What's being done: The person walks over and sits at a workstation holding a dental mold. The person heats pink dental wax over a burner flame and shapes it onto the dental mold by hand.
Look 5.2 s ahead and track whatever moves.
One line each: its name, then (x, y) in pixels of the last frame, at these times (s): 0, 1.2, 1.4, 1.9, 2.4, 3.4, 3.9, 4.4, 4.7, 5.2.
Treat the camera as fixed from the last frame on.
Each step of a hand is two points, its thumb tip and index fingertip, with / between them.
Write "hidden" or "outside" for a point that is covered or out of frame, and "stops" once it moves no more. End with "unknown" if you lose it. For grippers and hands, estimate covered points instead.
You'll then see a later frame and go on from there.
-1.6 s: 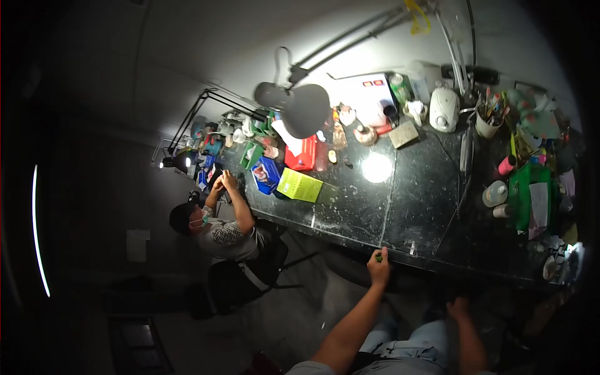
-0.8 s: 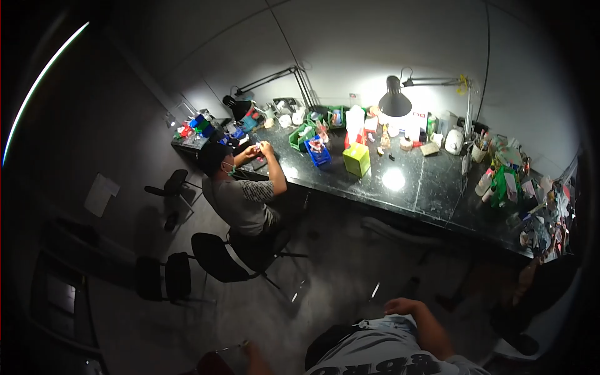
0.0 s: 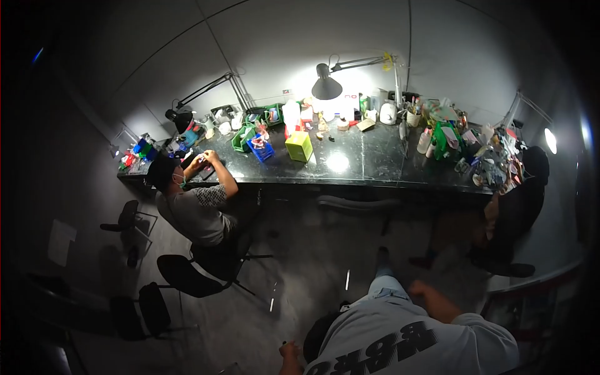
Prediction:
lime green lighter: (284, 343) (332, 332) (341, 329) outside outside outside outside (107, 341) (81, 313) (67, 297)
left hand: (294, 337)/(295, 339) (330, 331)/(327, 338) (351, 324)/(347, 332) outside outside outside outside/(149, 374) (101, 341)/(108, 337) (76, 309)/(82, 307) (68, 293)/(68, 292)
right hand: (409, 292)/(411, 289) (420, 302)/(421, 301) (454, 334)/(453, 332) (424, 304)/(423, 306) (382, 318)/(385, 318) (184, 308)/(186, 308) (182, 320)/(184, 320) (125, 310)/(129, 312) (85, 302)/(88, 298) (106, 321)/(111, 317)

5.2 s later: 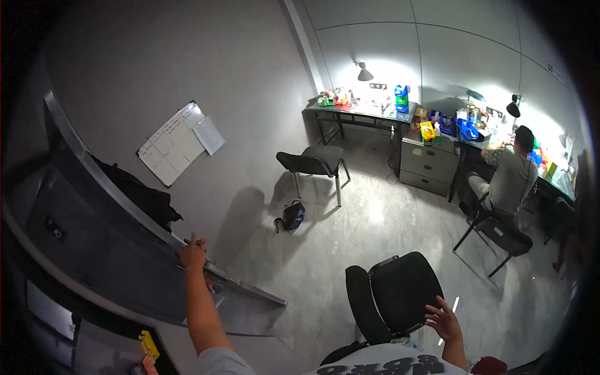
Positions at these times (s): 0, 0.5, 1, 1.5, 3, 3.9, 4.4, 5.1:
left hand: (204, 235)/(195, 231) (201, 235)/(190, 236) (203, 271)/(197, 275) (334, 317)/(327, 323) unknown
right hand: (449, 303)/(439, 295) (452, 302)/(445, 297) (457, 341)/(451, 339) (500, 323)/(496, 321) (528, 349)/(527, 349) unknown

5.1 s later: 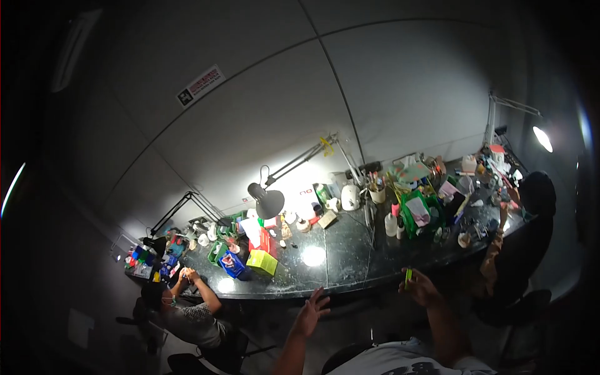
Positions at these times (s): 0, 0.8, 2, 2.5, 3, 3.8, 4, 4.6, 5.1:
lime green lighter: (409, 277) (422, 289) (434, 286) (454, 281) (458, 281) (467, 290) (467, 290) stops
left hand: (304, 301)/(318, 287) (322, 310)/(339, 300) (364, 308)/(381, 308) (361, 311)/(376, 312) (365, 317)/(380, 318) (374, 311)/(388, 314) (376, 311)/(390, 313) (379, 308)/(393, 310) (380, 305)/(394, 308)
right hand: (410, 278)/(404, 269) (423, 287)/(419, 278) (434, 277)/(434, 266) (454, 268)/(449, 265) (462, 268)/(457, 265) (471, 277)/(467, 273) unknown

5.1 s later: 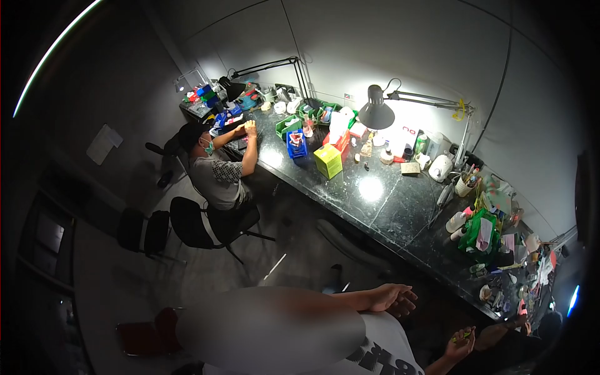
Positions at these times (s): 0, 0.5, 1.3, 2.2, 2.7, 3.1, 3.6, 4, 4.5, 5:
lime green lighter: (462, 337) (462, 334) (458, 344) (452, 337) (414, 285) (369, 255) (335, 239) (346, 249) hidden hidden
left hand: (410, 285)/(415, 296) (410, 284)/(414, 296) (410, 290)/(416, 300) (412, 291)/(414, 303) (367, 274)/(377, 284) (320, 224)/(333, 233) (288, 196)/(299, 203) (282, 185)/(291, 192) (276, 176)/(286, 183) (271, 172)/(283, 179)
right hand: (474, 330)/(474, 323) (474, 327)/(474, 320) (471, 336)/(472, 329) (460, 330)/(461, 324) (419, 275)/(417, 272) (373, 242)/(372, 240) (334, 226)/(334, 227) (343, 235)/(344, 240) (343, 240)/(353, 240) (335, 235)/(345, 236)

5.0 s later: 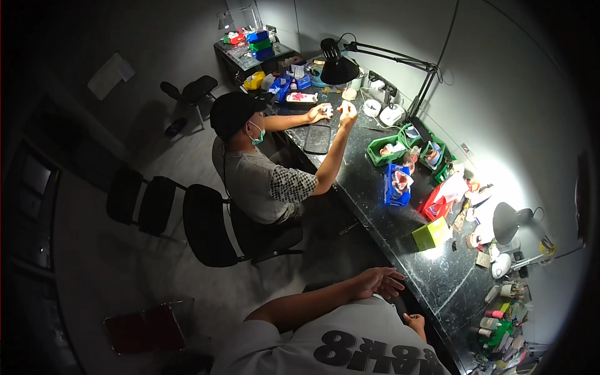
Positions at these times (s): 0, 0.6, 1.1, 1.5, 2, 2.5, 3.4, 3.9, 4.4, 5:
left hand: (394, 266)/(402, 276) (388, 251)/(398, 261) (394, 246)/(401, 256) (400, 237)/(406, 247) (369, 152)/(373, 156) (343, 118)/(326, 116) (342, 118)/(322, 107) (357, 135)/(348, 132) (352, 214)/(351, 215) (350, 249)/(349, 249)
right hand: (402, 314)/(410, 315) (407, 307)/(410, 313) (434, 299)/(418, 307) (431, 302)/(418, 312) (434, 303)/(420, 314) (433, 311)/(421, 322) (432, 312)/(424, 321) (433, 306)/(423, 315) (434, 302)/(423, 314) (432, 301)/(420, 311)

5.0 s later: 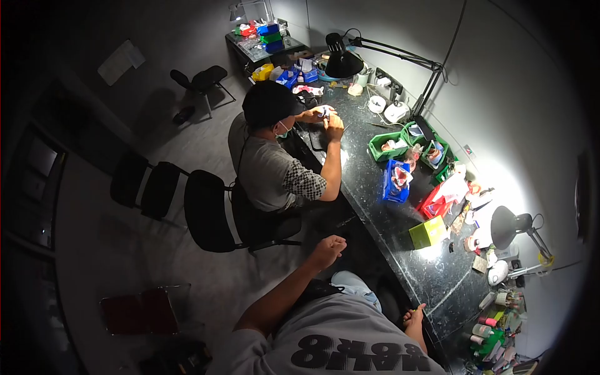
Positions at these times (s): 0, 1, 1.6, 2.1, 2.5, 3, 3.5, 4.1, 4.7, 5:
left hand: (344, 241)/(344, 241) (355, 280)/(352, 280) (354, 279)/(353, 278) (353, 277)/(351, 277) (352, 277)/(350, 278) (351, 278)/(350, 278) (351, 277)/(351, 277) (357, 296)/(356, 296) (401, 366)/(399, 365) outside
right hand: (426, 301)/(413, 310) (427, 299)/(414, 308) (427, 299)/(414, 308) (427, 299)/(415, 308) (427, 299)/(415, 309) (426, 299)/(413, 308) (427, 299)/(413, 308) (423, 300)/(409, 307) (401, 369)/(393, 369) outside

